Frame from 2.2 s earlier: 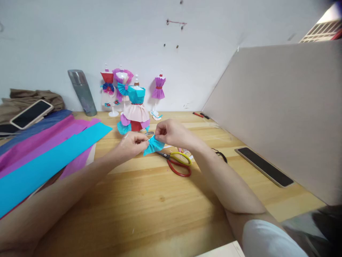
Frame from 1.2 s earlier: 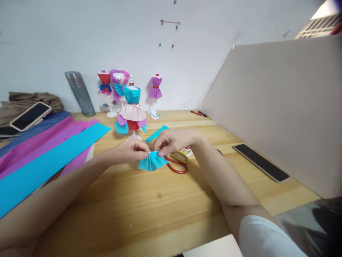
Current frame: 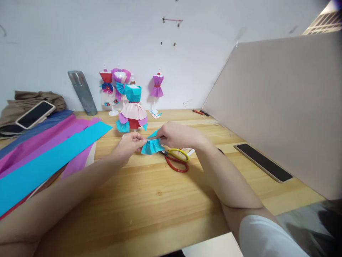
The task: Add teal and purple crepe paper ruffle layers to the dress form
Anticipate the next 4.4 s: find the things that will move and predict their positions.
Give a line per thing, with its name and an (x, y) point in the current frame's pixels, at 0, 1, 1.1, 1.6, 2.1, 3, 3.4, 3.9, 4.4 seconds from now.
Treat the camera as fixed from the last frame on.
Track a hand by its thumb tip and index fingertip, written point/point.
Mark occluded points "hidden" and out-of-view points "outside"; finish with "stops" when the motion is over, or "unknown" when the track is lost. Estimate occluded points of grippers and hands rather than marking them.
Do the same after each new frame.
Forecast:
white tape roll: (154, 138) (151, 136) (151, 136) (155, 135) (163, 133) (167, 133) (167, 132) (164, 128) (163, 127)
red and yellow handled scissors: (174, 158) (174, 158) (174, 158) (174, 158) (174, 158) (174, 158) (174, 158) (181, 164) (189, 163)
right hand: (162, 140)/(164, 146) (163, 139)/(163, 145) (162, 139)/(163, 145) (163, 140)/(162, 143) (166, 132)/(159, 131) (177, 131)/(172, 129) (178, 142)/(176, 140) (185, 172)/(173, 158) (204, 166)/(175, 162)

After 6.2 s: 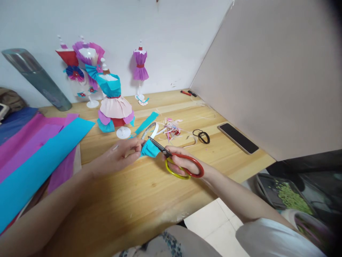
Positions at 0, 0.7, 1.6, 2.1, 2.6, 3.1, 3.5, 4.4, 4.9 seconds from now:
teal crepe paper ruffle: hidden (142, 149) (142, 154) (129, 145) (127, 145) (125, 145) (127, 136) (122, 139) (124, 150)
white tape roll: hidden (145, 139) (149, 148) (152, 148) (148, 156) stops
red and yellow handled scissors: (176, 160) (176, 157) (168, 173) stops
right hand: (173, 157)/(164, 162) (175, 158)/(165, 158) (164, 150)/(151, 152) (161, 150)/(149, 149) (143, 134)/(140, 143) (117, 139)/(126, 138) (127, 128)/(132, 131) (125, 131)/(130, 133) (122, 144)/(124, 148)

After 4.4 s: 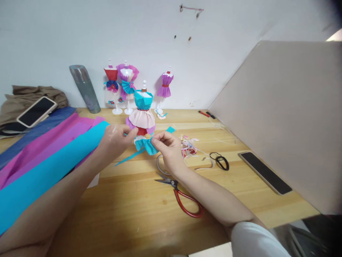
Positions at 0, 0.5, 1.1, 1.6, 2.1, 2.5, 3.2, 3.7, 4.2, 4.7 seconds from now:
teal crepe paper ruffle: (146, 146) (146, 157) (149, 153) (142, 151) (147, 155) (147, 153) (146, 158) (150, 150) (143, 150) (143, 148)
left hand: (137, 129)/(132, 141) (142, 145)/(137, 153) (146, 146)/(136, 153) (144, 145)/(133, 152) (147, 146)/(136, 153) (147, 135)/(135, 153) (148, 140)/(138, 143) (148, 147)/(147, 148) (145, 140)/(132, 149) (144, 136)/(131, 145)
right hand: (151, 140)/(153, 142) (145, 150)/(146, 155) (147, 150)/(148, 154) (147, 152)/(143, 156) (147, 150)/(142, 144) (145, 148)/(141, 144) (143, 151)/(142, 148) (153, 138)/(153, 139) (147, 149)/(146, 135) (147, 148)/(147, 135)

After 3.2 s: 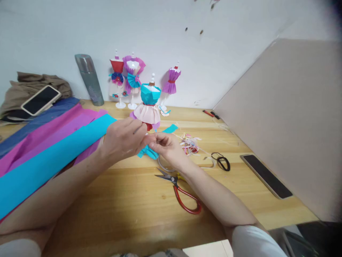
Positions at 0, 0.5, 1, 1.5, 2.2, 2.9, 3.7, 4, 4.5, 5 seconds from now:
teal crepe paper ruffle: (149, 152) (153, 145) (146, 144) (146, 142) (147, 139) (141, 135) (151, 152) (149, 147) (147, 147) (155, 147)
left hand: (152, 135)/(141, 137) (151, 141)/(150, 142) (149, 134)/(135, 142) (148, 130)/(134, 138) (148, 129)/(142, 137) (143, 121)/(134, 132) (153, 139)/(137, 147) (150, 131)/(136, 143) (141, 134)/(146, 133) (153, 141)/(151, 142)
right hand: (146, 145)/(145, 142) (157, 132)/(156, 133) (150, 143)/(150, 129) (150, 142)/(150, 130) (154, 136)/(154, 125) (152, 139)/(153, 132) (153, 143)/(150, 141) (154, 140)/(151, 139) (153, 142)/(147, 142) (157, 138)/(154, 133)

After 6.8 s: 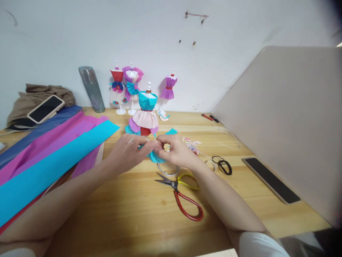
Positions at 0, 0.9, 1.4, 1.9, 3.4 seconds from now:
teal crepe paper ruffle: (156, 157) (145, 155) (149, 145) (150, 145) (148, 137)
left hand: (153, 140)/(146, 155) (133, 127)/(131, 141) (138, 132)/(144, 134) unknown
right hand: (157, 151)/(161, 153) (145, 153)/(151, 150) (150, 147)/(154, 141) (150, 146)/(156, 140) (148, 134)/(153, 133)

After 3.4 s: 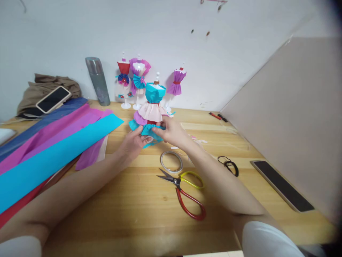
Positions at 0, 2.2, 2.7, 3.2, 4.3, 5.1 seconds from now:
teal crepe paper ruffle: (152, 131) (154, 130) (154, 130) (154, 130) (135, 124) (146, 126)
dress form with teal bodice and pink skirt: (153, 111) (153, 111) (153, 112) (152, 112) (144, 108) (150, 108)
right hand: (153, 129)/(157, 128) (159, 125)/(160, 131) (160, 129)/(158, 128) (160, 131)/(160, 123) (149, 102)/(154, 85) (161, 120)/(166, 114)

